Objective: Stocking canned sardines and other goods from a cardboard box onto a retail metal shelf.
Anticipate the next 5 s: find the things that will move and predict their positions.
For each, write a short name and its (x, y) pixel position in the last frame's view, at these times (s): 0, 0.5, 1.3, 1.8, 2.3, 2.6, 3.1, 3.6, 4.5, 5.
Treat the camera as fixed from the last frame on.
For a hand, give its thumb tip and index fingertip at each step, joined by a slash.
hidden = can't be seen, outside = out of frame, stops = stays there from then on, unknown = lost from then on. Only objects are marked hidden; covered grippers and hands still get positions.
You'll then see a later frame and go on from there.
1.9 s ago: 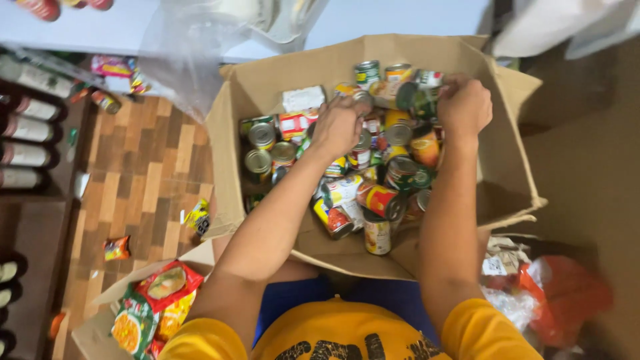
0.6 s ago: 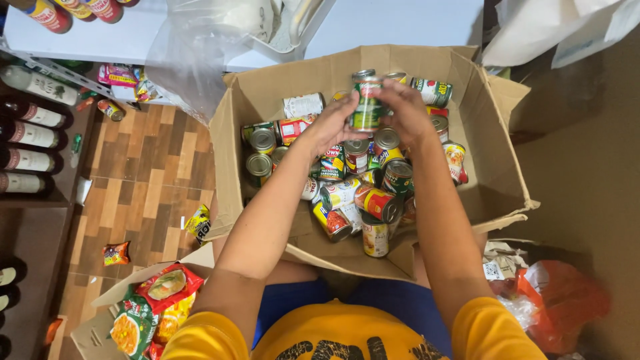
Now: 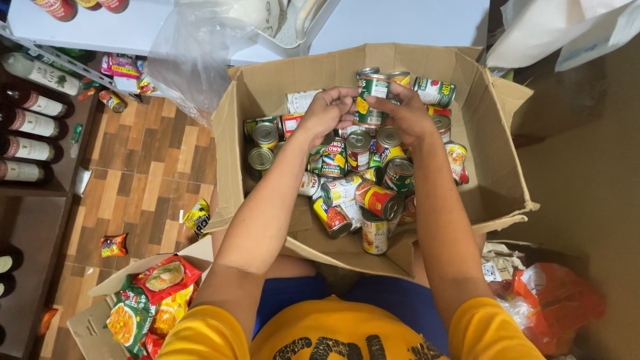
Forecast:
green Young's Town sardine can: (371, 99) (363, 98) (362, 95) (348, 44) outside outside outside outside outside outside
left hand: (349, 99)/(358, 93) (354, 100)/(354, 102) (360, 106)/(358, 99) (345, 53)/(336, 36) outside outside outside outside outside outside
right hand: (370, 100)/(370, 84) (377, 95)/(370, 88) (368, 103)/(370, 88) (354, 53)/(355, 24) outside outside outside outside outside outside

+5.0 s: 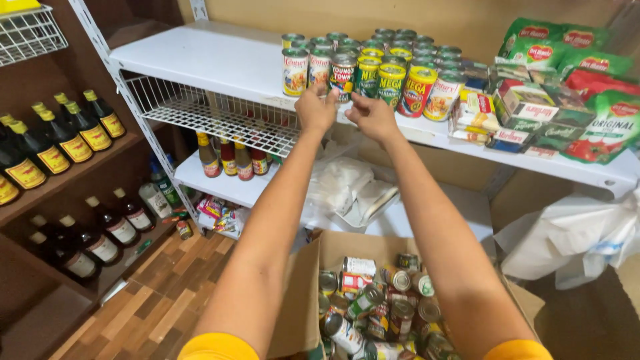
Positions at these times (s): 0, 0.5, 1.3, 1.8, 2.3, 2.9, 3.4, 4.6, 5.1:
white Century Tuna can: hidden hidden hidden (428, 295) (437, 289) (423, 305) (408, 296) (413, 285) (407, 286)
left hand: (339, 96)/(328, 95) (388, 185)/(383, 172) (410, 295)/(415, 284) (412, 301)/(422, 281) (402, 291)/(410, 273) (413, 287)/(420, 288) (404, 282)/(415, 285) (394, 278)/(397, 274) (401, 286)/(396, 279)
right hand: (350, 111)/(355, 95) (406, 191)/(401, 180) (427, 287)/(432, 273) (417, 310)/(432, 282) (428, 297)/(441, 272) (448, 297)/(425, 267) (425, 292)/(431, 272) (415, 288)/(409, 282) (412, 290)/(407, 282)

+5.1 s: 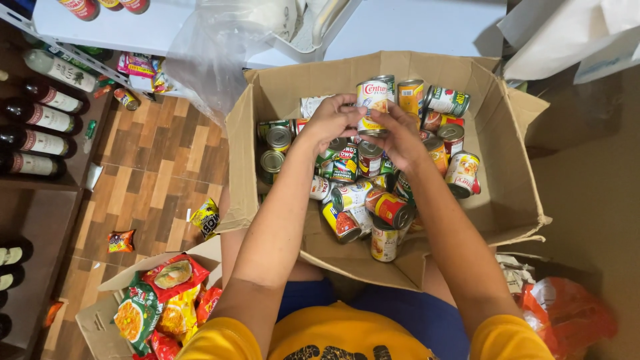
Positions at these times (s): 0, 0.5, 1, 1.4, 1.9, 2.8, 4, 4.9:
white Century Tuna can: (372, 108) (366, 106) (364, 108) (368, 79) outside outside outside outside
left hand: (364, 110)/(361, 102) (363, 109)/(363, 101) (363, 112)/(363, 101) (366, 84)/(367, 65) outside outside outside outside
right hand: (377, 113)/(372, 102) (375, 111)/(375, 99) (370, 113)/(370, 99) (374, 86)/(372, 66) outside outside outside outside

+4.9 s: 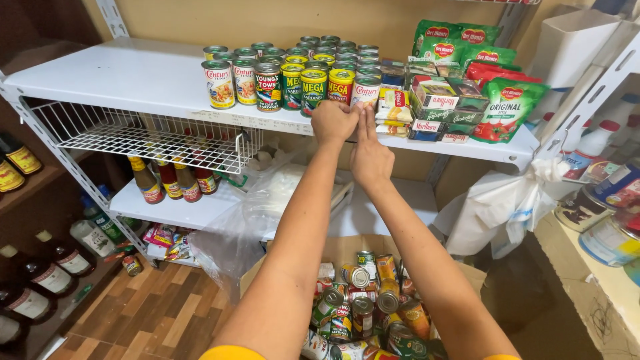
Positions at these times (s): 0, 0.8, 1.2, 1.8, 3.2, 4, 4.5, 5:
white Century Tuna can: (365, 95) (370, 119) hidden hidden hidden hidden hidden hidden
white Century Tuna can: outside outside outside outside outside outside outside (352, 358)
green and orange can: (327, 305) (327, 305) (327, 305) (327, 305) (369, 289) (404, 306) stops
left hand: (363, 104)/(350, 111) (345, 212)/(348, 209) (338, 274)/(338, 267) (304, 298)/(295, 294) (315, 311)/(318, 299) (334, 359)/(336, 316) (354, 308)/(351, 312) (340, 311)/(339, 312)
right hand: (360, 148)/(366, 108) (385, 237)/(392, 214) (384, 286)/(385, 268) (339, 324)/(333, 312) (356, 304)/(371, 275) outside outside outside/(346, 353)

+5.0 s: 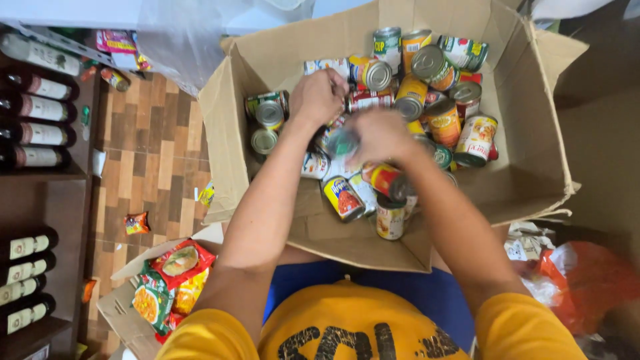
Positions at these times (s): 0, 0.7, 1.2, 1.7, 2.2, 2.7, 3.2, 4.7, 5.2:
white Century Tuna can: (347, 152) (398, 131) (400, 141) (371, 180) (374, 173) (369, 172) (364, 149) (374, 153) (382, 147)
red and yellow can: (387, 180) (377, 176) (291, 103) (295, 81) stops
left hand: (341, 89)/(341, 91) (366, 183)/(373, 163) (338, 134)/(334, 77) (355, 183)/(382, 148) (351, 165)/(367, 147) (363, 167)/(371, 151) (371, 149)/(363, 129) (373, 146)/(378, 136) (381, 135)/(384, 124)
right hand: (353, 168)/(351, 136) (406, 123)/(395, 104) (418, 110)/(391, 112) (374, 155)/(362, 141) (386, 164)/(374, 140) (387, 161)/(375, 138) (389, 145)/(381, 129) (385, 149)/(378, 127) (389, 137)/(391, 114)

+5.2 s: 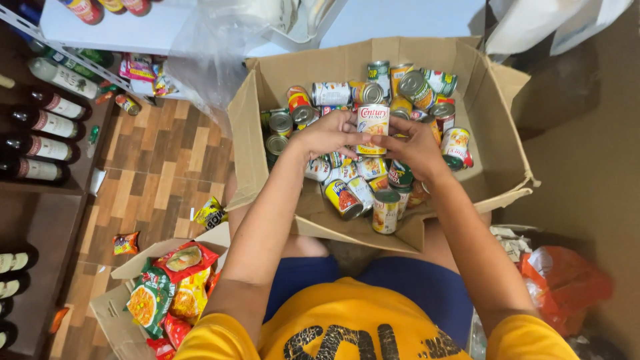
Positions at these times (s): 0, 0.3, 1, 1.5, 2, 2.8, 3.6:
white Century Tuna can: (372, 130) (380, 71) outside outside outside outside outside
left hand: (369, 138)/(370, 132) (373, 83)/(375, 72) outside outside outside outside outside
right hand: (376, 139)/(376, 123) (386, 87)/(385, 60) outside outside outside outside outside

